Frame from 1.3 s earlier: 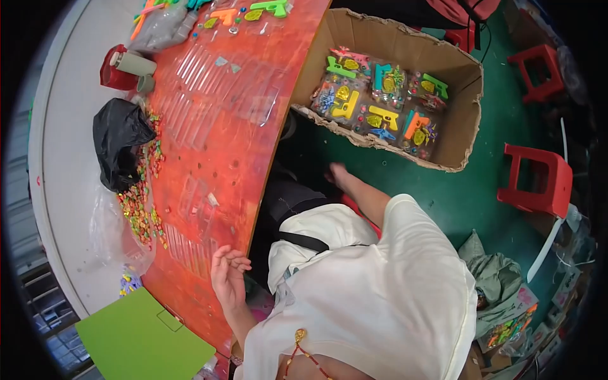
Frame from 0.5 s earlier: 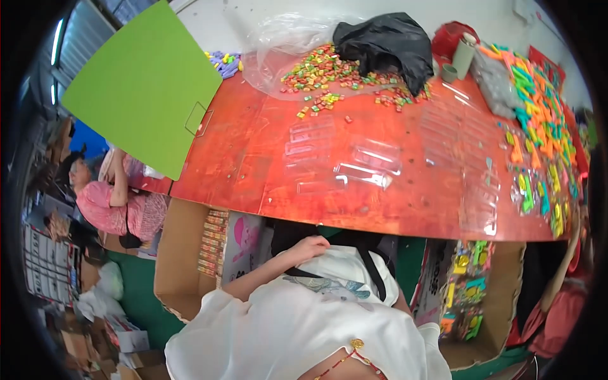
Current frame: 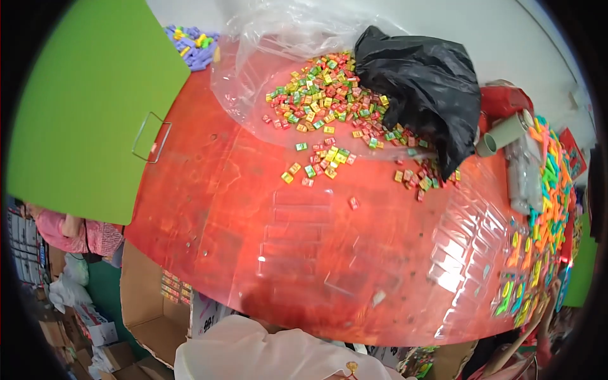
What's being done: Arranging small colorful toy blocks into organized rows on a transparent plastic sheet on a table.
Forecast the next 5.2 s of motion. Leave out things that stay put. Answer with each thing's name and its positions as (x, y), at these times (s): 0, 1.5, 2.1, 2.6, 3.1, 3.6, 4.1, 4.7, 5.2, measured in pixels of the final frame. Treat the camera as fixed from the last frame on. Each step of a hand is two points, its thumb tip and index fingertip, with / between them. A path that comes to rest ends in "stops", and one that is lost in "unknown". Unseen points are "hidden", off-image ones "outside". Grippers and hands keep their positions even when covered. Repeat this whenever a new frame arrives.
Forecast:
row of colorful toy blocks: hidden hidden hidden hidden hidden (302, 169) (293, 171) (289, 172) (297, 169)
left hand: (288, 320)/(289, 315) (287, 178)/(285, 165) (283, 174)/(276, 168) (285, 181)/(286, 161) (293, 180)/(291, 163) (297, 165)/(294, 147) (284, 155)/(284, 147) (271, 187)/(267, 171) (297, 179)/(294, 156)
right hand: (389, 273)/(384, 278) (334, 188)/(331, 182) (304, 174)/(312, 169) (307, 163)/(307, 156) (318, 177)/(317, 166) (322, 170)/(322, 161) (320, 172)/(316, 158) (333, 176)/(333, 163) (325, 176)/(328, 165)

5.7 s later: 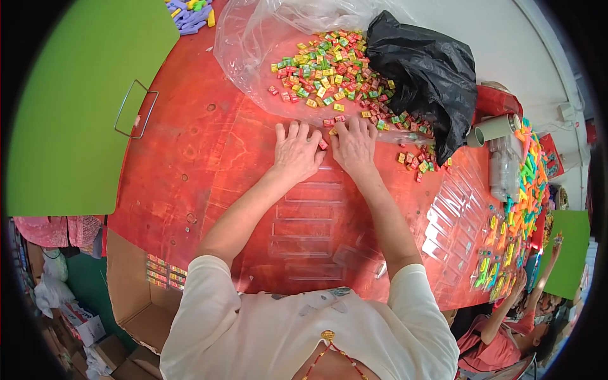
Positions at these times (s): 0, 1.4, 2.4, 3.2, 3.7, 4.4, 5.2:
clear plastic blister tray: (321, 174) (321, 174) (315, 173) (296, 175) stops
row of colorful toy blocks: (314, 143) (322, 175) (315, 173) (298, 175) stops
left hand: (322, 153)/(316, 133) (310, 179)/(315, 164) (299, 178)/(296, 147) (314, 133)/(327, 120) (309, 142)/(317, 123) (309, 145)/(316, 130) (313, 136)/(318, 124)
right hand: (334, 135)/(338, 127) (334, 177)/(330, 164) (342, 171)/(342, 162) (350, 163)/(348, 152) (330, 150)/(334, 139) (337, 135)/(343, 129) (329, 140)/(334, 120)

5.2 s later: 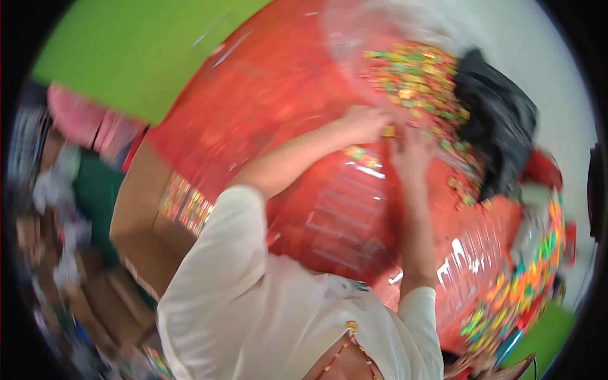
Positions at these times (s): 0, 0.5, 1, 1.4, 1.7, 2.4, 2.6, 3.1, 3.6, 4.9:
left hand: (382, 129)/(389, 120) (379, 131)/(384, 120) (379, 139)/(383, 123) (385, 146)/(391, 133) (384, 142)/(386, 132) (378, 137)/(380, 128) (379, 138)/(382, 127) (384, 143)/(388, 132) (376, 138)/(380, 127) (376, 144)/(386, 124)
right hand: (394, 140)/(404, 123) (387, 137)/(400, 123) (392, 145)/(402, 131) (402, 150)/(410, 143) (413, 133)/(417, 130) (389, 141)/(394, 133) (390, 143)/(395, 132) (422, 141)/(429, 132) (396, 133)/(401, 132) (408, 156)/(414, 144)

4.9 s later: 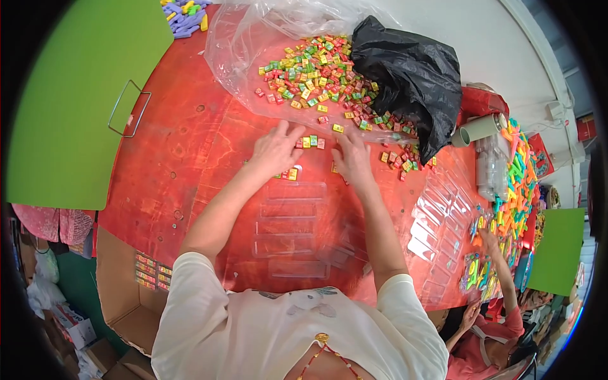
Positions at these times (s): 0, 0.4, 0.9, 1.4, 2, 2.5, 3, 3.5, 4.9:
clear plastic blister tray: (296, 190) (296, 190) (296, 190) (296, 190) (296, 190) (292, 187) (280, 186) (279, 186) (300, 187)
row of colorful toy blocks: (308, 142) (305, 142) (306, 141) (305, 141) (299, 187) (292, 187) (281, 185) (278, 185) (302, 187)
left hand: (297, 152)/(300, 130) (288, 154)/(293, 128) (289, 150)/(293, 129) (293, 147)/(298, 136) (285, 196)/(292, 178) (277, 210)/(278, 185) (266, 201)/(267, 179) (266, 199)/(267, 178) (290, 197)/(299, 172)
right hand: (333, 151)/(335, 137) (338, 157)/(342, 150) (319, 149)/(323, 129) (314, 147)/(315, 137) (314, 194)/(316, 178) (313, 198)/(310, 184) (295, 197)/(286, 185) (292, 191)/(286, 180) (314, 182)/(314, 178)

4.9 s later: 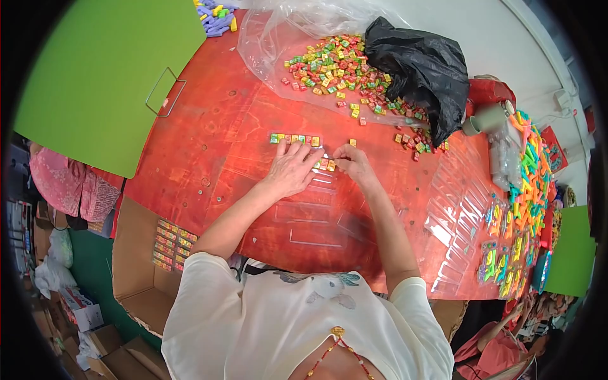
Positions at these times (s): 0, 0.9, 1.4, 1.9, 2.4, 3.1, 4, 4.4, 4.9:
clear plastic blister tray: (295, 140) (304, 138) (267, 119) (215, 98) (199, 91) stops
row of colorful toy blocks: (295, 140) (306, 137) (269, 117) (217, 96) (199, 91) stops
clear plastic blister tray: (315, 185) (315, 185) (315, 185) (315, 185) (315, 185) (309, 185) (309, 163) stops
left hand: (312, 173)/(321, 149) (299, 152)/(306, 130) (265, 131)/(263, 111) (217, 108)/(207, 96) (224, 101)/(216, 81) (309, 232)/(331, 204) (323, 109)/(326, 89) (298, 130)/(305, 111) (293, 142)/(296, 128)
right hand: (335, 161)/(335, 158) (342, 151)/(340, 144) (345, 151)/(342, 145) (347, 161)/(345, 154) (374, 159)/(375, 150) (359, 167)/(364, 149) (327, 105)/(333, 88) (344, 133)/(342, 120) (317, 153)/(322, 146)

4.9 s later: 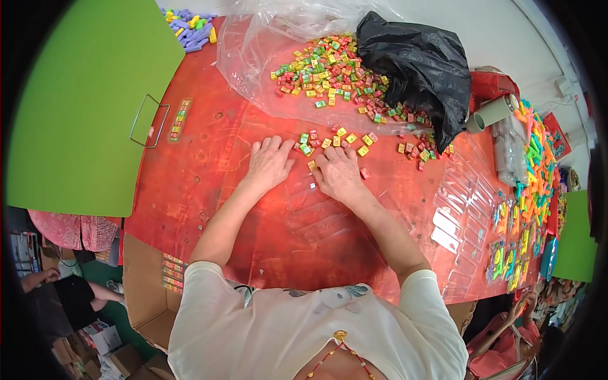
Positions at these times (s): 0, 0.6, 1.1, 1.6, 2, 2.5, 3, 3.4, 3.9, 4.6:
row of colorful toy blocks: hidden (286, 152) (278, 151) (281, 154) (288, 153) (294, 153) (297, 151) (300, 150) (298, 155) (290, 155)
left hand: (289, 161)/(290, 145) (288, 160)/(285, 139) (275, 154)/(268, 147) (278, 167)/(276, 144) (284, 163)/(282, 143) (294, 160)/(292, 144) (300, 159)/(299, 142) (300, 155)/(299, 140) (304, 164)/(299, 148) (275, 152)/(275, 139)
right hand: (315, 171)/(320, 163) (323, 151)/(329, 147) (328, 154)/(330, 146) (307, 151)/(303, 140) (312, 161)/(310, 146) (315, 151)/(320, 144) (315, 134)/(319, 128) (316, 161)/(320, 154) (331, 155)/(334, 149) (314, 161)/(321, 155)

